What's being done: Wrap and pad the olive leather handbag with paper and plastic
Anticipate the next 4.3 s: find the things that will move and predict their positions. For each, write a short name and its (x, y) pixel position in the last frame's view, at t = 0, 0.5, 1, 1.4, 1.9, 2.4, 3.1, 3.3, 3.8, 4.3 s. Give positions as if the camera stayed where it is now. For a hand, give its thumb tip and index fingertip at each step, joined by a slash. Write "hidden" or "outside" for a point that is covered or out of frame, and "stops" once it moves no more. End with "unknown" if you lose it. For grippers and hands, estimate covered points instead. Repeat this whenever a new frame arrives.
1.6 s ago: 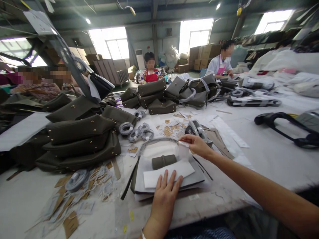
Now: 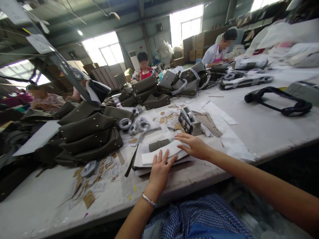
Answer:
translucent white wrapping strip: (178, 141) (177, 144) (169, 133) (168, 131) (175, 145) (177, 146) (177, 150) (176, 149) (175, 145) (175, 146)
left hand: (163, 164)/(177, 155) (169, 163)/(173, 153) (170, 163)/(174, 153) (169, 161)/(173, 153) (168, 163)/(177, 152) (168, 164)/(178, 154) (169, 164)/(178, 153) (171, 163)/(178, 153) (174, 163)/(179, 154) (174, 164)/(178, 153)
right hand: (178, 147)/(173, 140) (179, 160)/(172, 153) (168, 129)/(158, 128) (166, 128)/(163, 129) (179, 154)/(171, 152) (189, 170)/(185, 167) (195, 189)/(196, 194) (186, 166)/(181, 164) (170, 144)/(171, 143) (182, 166)/(173, 154)

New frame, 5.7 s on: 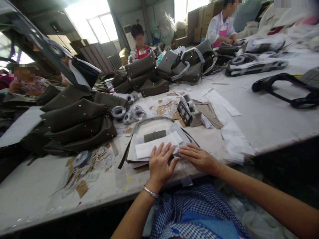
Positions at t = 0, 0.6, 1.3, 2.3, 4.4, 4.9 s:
translucent white wrapping strip: (174, 141) (174, 143) (183, 173) (175, 147) (175, 143) (175, 142)
left hand: (178, 158)/(176, 146) (174, 155)/(175, 146) (173, 154)/(175, 146) stops
right hand: (189, 159)/(178, 154) (193, 179)/(182, 173) (199, 191)/(187, 191) (170, 139)/(172, 138) (200, 122)/(202, 125) (190, 138)/(193, 139)

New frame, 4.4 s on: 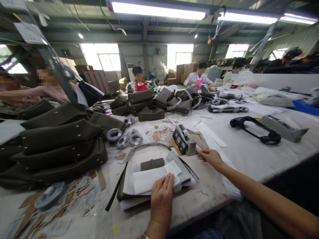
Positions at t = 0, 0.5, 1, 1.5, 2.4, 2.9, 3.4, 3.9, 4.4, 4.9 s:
olive handbag with white padding: (155, 176) (155, 176) (155, 176) (155, 176) (155, 176) (155, 176) (155, 176) (156, 170) stops
translucent white wrapping strip: (174, 173) (174, 172) (175, 176) (176, 174) (175, 175) (174, 170) (173, 166) (174, 166) (172, 164) (169, 160)
right hand: (196, 152)/(198, 154) (191, 168)/(193, 169) (172, 171)/(171, 169) (169, 171)/(168, 163) (164, 161)/(165, 160) (163, 164)/(165, 158) (175, 183)/(169, 170) (181, 175)/(172, 169) (153, 207)/(151, 194) (159, 194)/(156, 182)

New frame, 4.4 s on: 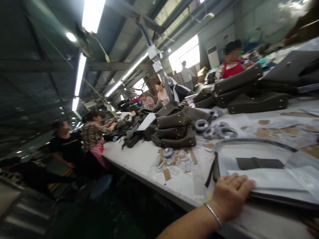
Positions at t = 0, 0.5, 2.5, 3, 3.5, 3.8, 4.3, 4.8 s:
olive handbag with white padding: (264, 176) (267, 173) hidden hidden hidden (254, 168) (245, 159) (267, 172)
translucent white wrapping strip: (305, 181) (298, 171) hidden hidden hidden (299, 167) (271, 153) (309, 175)
translucent white wrapping strip: hidden hidden outside outside outside outside outside (244, 225)
left hand: (247, 194)/(251, 182) (245, 197)/(240, 175) unknown
right hand: (257, 207)/(252, 193) (271, 198)/(262, 185) outside unknown

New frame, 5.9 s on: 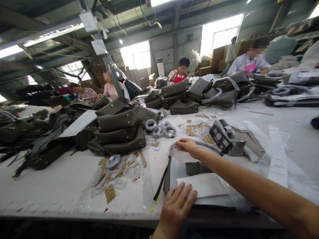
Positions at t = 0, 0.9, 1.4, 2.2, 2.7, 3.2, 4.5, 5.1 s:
translucent white wrapping strip: (175, 154) (183, 187) (182, 179) (181, 177) (183, 187) (182, 179) (192, 221) (194, 211)
left hand: (189, 202)/(197, 193) (190, 209)/(185, 191) (183, 202)/(186, 189) (185, 202)/(188, 189) (189, 214)/(189, 189) (187, 204)/(190, 191) (185, 200)/(192, 191) (185, 200)/(189, 193)
right hand: (173, 141)/(176, 144) (191, 199)/(184, 200) (194, 213)/(189, 215) (188, 202)/(181, 175) (194, 200)/(183, 178) (193, 200)/(181, 180) outside (202, 209)/(191, 211)

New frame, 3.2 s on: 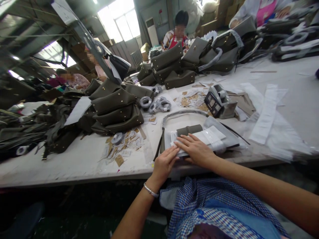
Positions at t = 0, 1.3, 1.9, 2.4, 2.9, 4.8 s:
translucent white wrapping strip: (174, 142) (181, 168) (183, 161) (176, 148) (175, 146) hidden
right hand: (184, 156)/(174, 143) (188, 183)/(179, 184) (188, 158)/(179, 161) (174, 144)/(176, 145) (175, 143)/(178, 143) (197, 74)/(200, 74)

